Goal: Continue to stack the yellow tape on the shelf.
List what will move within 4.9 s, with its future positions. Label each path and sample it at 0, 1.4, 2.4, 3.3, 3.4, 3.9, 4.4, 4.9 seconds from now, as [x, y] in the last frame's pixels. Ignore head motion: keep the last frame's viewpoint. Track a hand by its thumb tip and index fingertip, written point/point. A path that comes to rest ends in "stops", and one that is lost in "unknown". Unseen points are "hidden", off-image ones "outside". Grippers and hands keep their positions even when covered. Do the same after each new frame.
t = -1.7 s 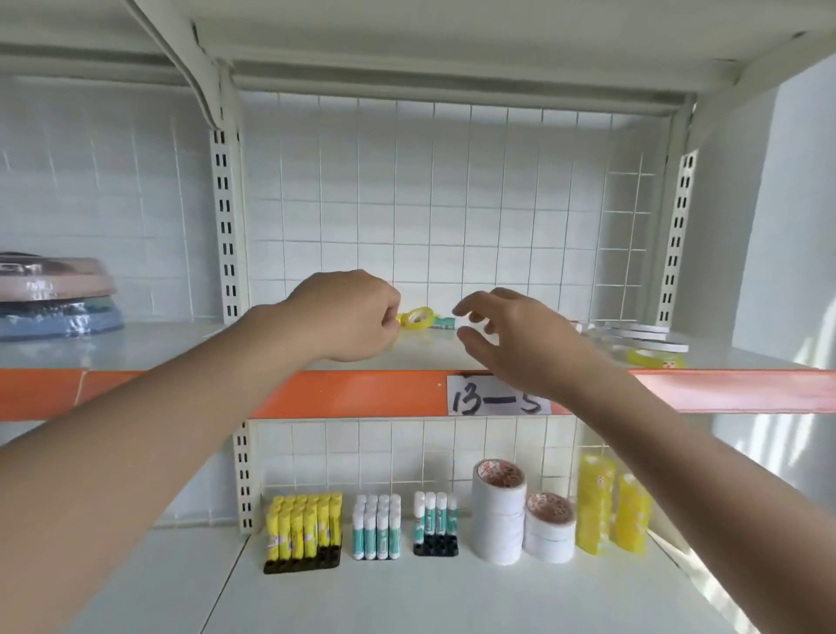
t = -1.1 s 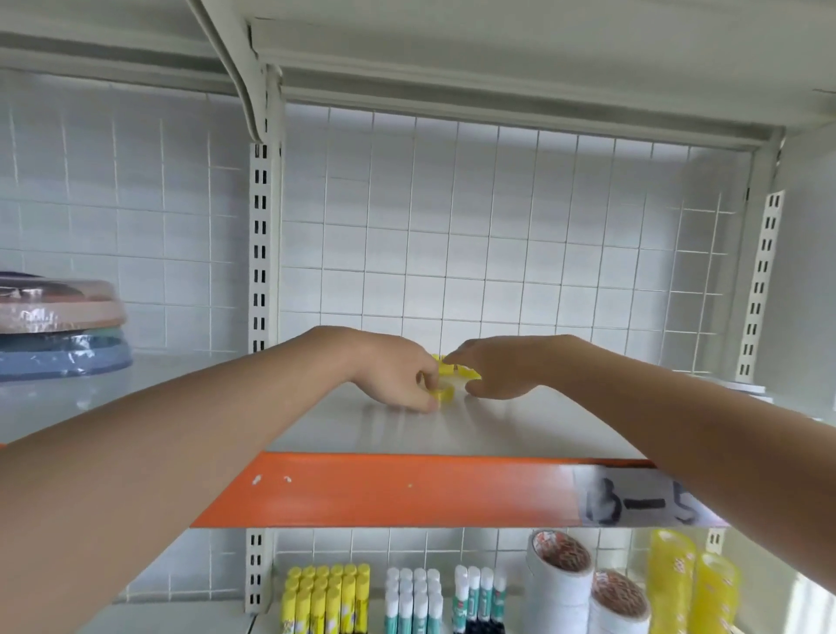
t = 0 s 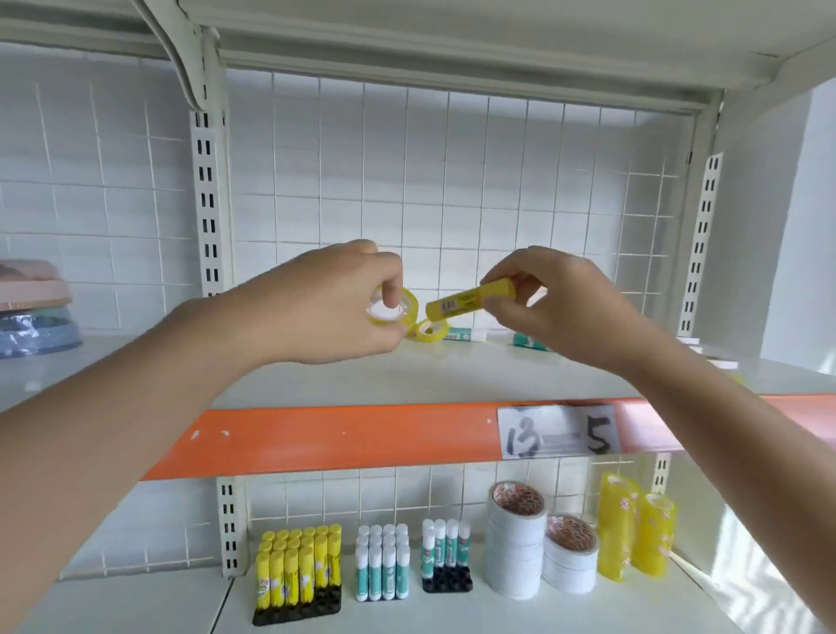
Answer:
small yellow tape roll: [392, 309] outside outside outside outside outside outside outside
yellow glue stick: [470, 299] outside [328, 583] [320, 573] stops
left hand: [408, 327]/[396, 308] outside outside outside outside outside outside outside
right hand: [484, 300]/[480, 293] outside/[397, 626] [327, 578]/[335, 565] [338, 568]/[323, 551] [336, 561]/[328, 554] outside outside outside

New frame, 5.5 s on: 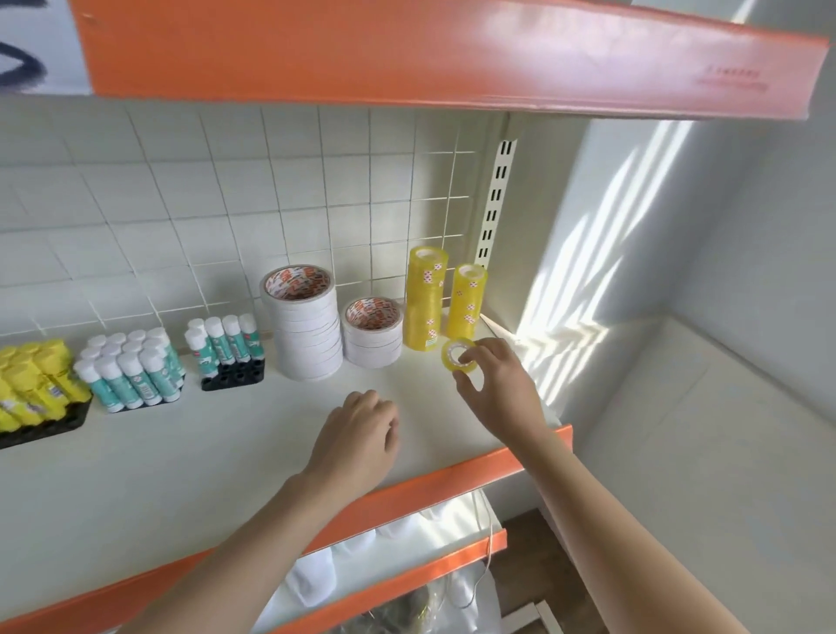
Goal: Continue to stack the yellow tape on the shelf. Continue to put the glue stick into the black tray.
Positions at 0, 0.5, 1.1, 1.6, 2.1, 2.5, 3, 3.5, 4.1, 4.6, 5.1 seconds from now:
small yellow tape roll: [458, 354] [482, 259] [472, 269] stops
green and white glue stick: hidden hidden hidden hidden hidden hidden hidden hidden hidden outside [305, 8]
left hand: [384, 436]/[383, 438] [430, 394]/[429, 391] [416, 420]/[415, 420] [416, 422]/[416, 419] [416, 424]/[415, 424] [411, 400]/[407, 396] [332, 352]/[329, 357] unknown
right hand: [457, 376]/[462, 364] [480, 270]/[487, 262] [465, 281]/[476, 271] [467, 279]/[477, 271] [466, 281]/[475, 263] [463, 310]/[470, 290] [379, 325]/[388, 289] unknown

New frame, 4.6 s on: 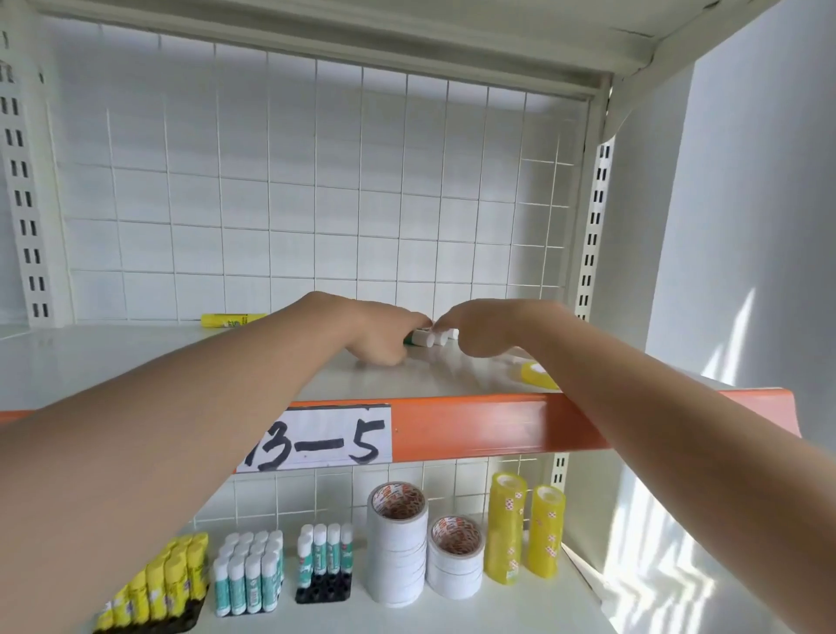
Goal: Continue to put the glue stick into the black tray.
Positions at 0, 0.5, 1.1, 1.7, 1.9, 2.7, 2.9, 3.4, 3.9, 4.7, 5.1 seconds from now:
green and white glue stick: [444, 337] [441, 342] [409, 289] outside outside outside outside outside outside [310, 566] [309, 563]
green and white glue stick: [418, 337] [394, 311] [345, 258] outside outside outside outside outside stops
left hand: [398, 350]/[427, 347] [397, 343]/[406, 342] [361, 264]/[353, 257] outside outside outside outside outside outside outside outside
right hand: [475, 331]/[429, 334] [448, 349]/[442, 332] [427, 283]/[437, 266] [243, 626]/[230, 595] outside outside outside outside [317, 632]/[323, 611] [318, 560]/[322, 541] [325, 555]/[321, 539]

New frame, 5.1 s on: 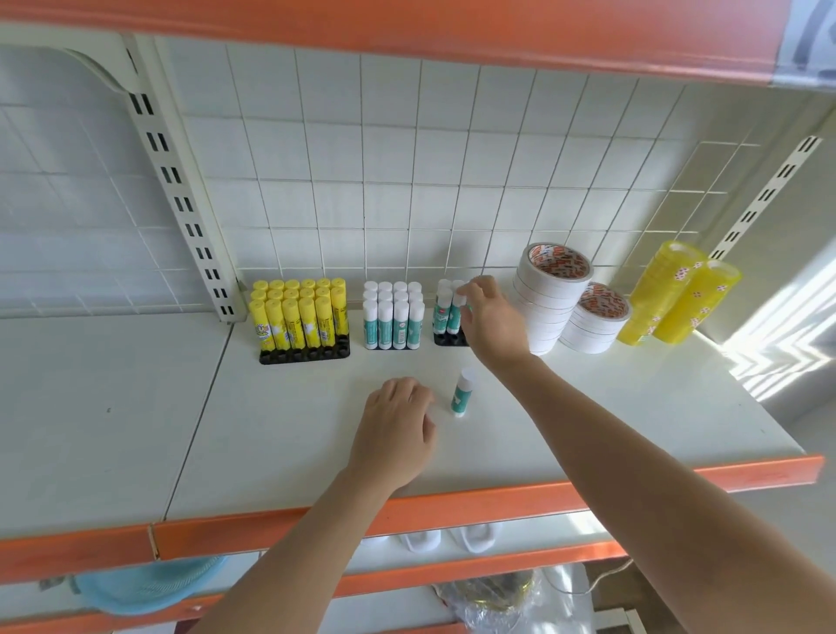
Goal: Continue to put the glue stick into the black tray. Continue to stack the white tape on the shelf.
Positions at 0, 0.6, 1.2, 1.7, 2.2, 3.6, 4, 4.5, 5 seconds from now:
green and white glue stick: [462, 392] [462, 392] [460, 391] [468, 362] [470, 315] stops
left hand: [419, 418]/[424, 408] [421, 416]/[424, 405] [418, 418]/[422, 409] [419, 415]/[423, 409] [420, 417]/[425, 408] [430, 405]/[427, 399] [661, 370]/[632, 366] unknown
right hand: [470, 308]/[462, 293] [492, 326]/[459, 284] [462, 381]/[475, 377] [467, 355]/[475, 347] [476, 314]/[482, 307] [511, 351]/[500, 316] [664, 349]/[666, 297] outside outside

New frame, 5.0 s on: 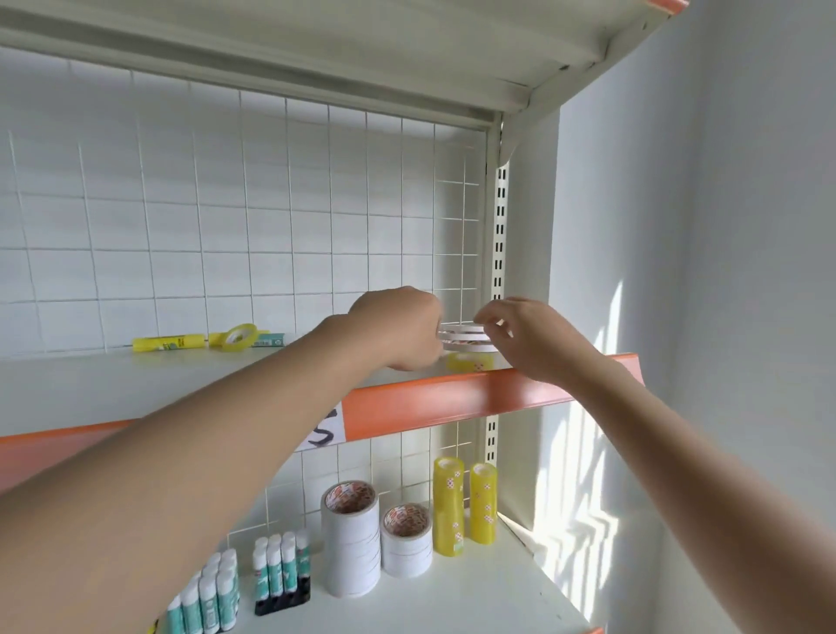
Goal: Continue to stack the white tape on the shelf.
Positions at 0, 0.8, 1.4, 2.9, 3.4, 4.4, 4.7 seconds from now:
thin white tape roll: [462, 337] [463, 339] [448, 318] outside outside [400, 615] [414, 569]
thin white tape roll: [462, 328] [476, 334] [463, 306] [476, 612] [456, 609] [464, 606] [464, 606]
left hand: [433, 332]/[431, 336] [457, 340]/[456, 347] [431, 302]/[430, 312] outside outside outside outside
right hand: [489, 321]/[473, 322] [466, 332]/[461, 330] [463, 303]/[458, 310] outside outside outside [426, 587]/[429, 592]

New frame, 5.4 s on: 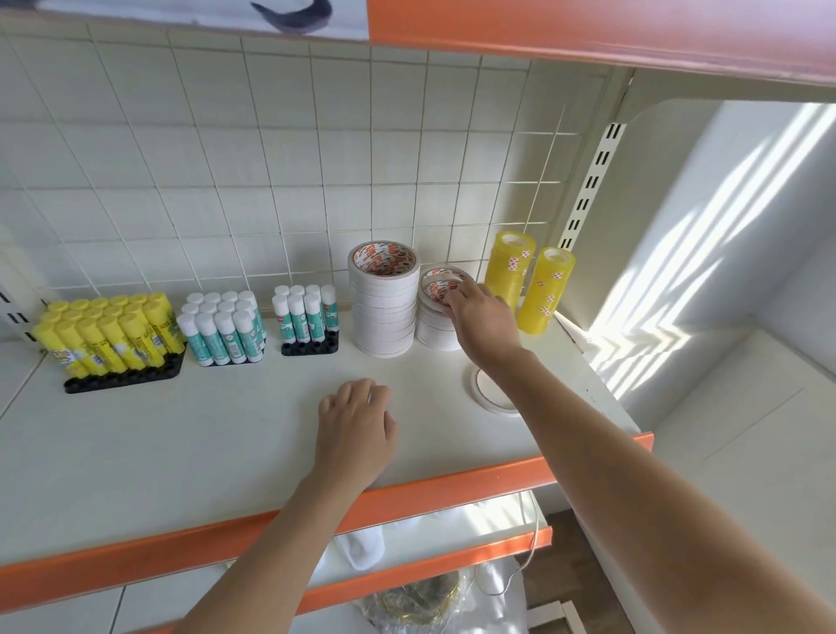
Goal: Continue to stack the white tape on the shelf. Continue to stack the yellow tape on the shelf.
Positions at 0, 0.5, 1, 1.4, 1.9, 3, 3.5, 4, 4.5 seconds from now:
thin white tape roll: [445, 286] [448, 293] [445, 292] [444, 291] [440, 302] stops
thin white tape roll: [496, 390] [496, 390] [496, 390] [496, 390] [494, 381] [452, 288] stops
right hand: [455, 310]/[458, 309] [454, 315]/[458, 316] [447, 311]/[452, 311] [446, 309]/[450, 301] [464, 390]/[481, 386] [458, 306]/[457, 300] [449, 299]/[442, 292] [449, 306]/[448, 304] [448, 329]/[444, 303]

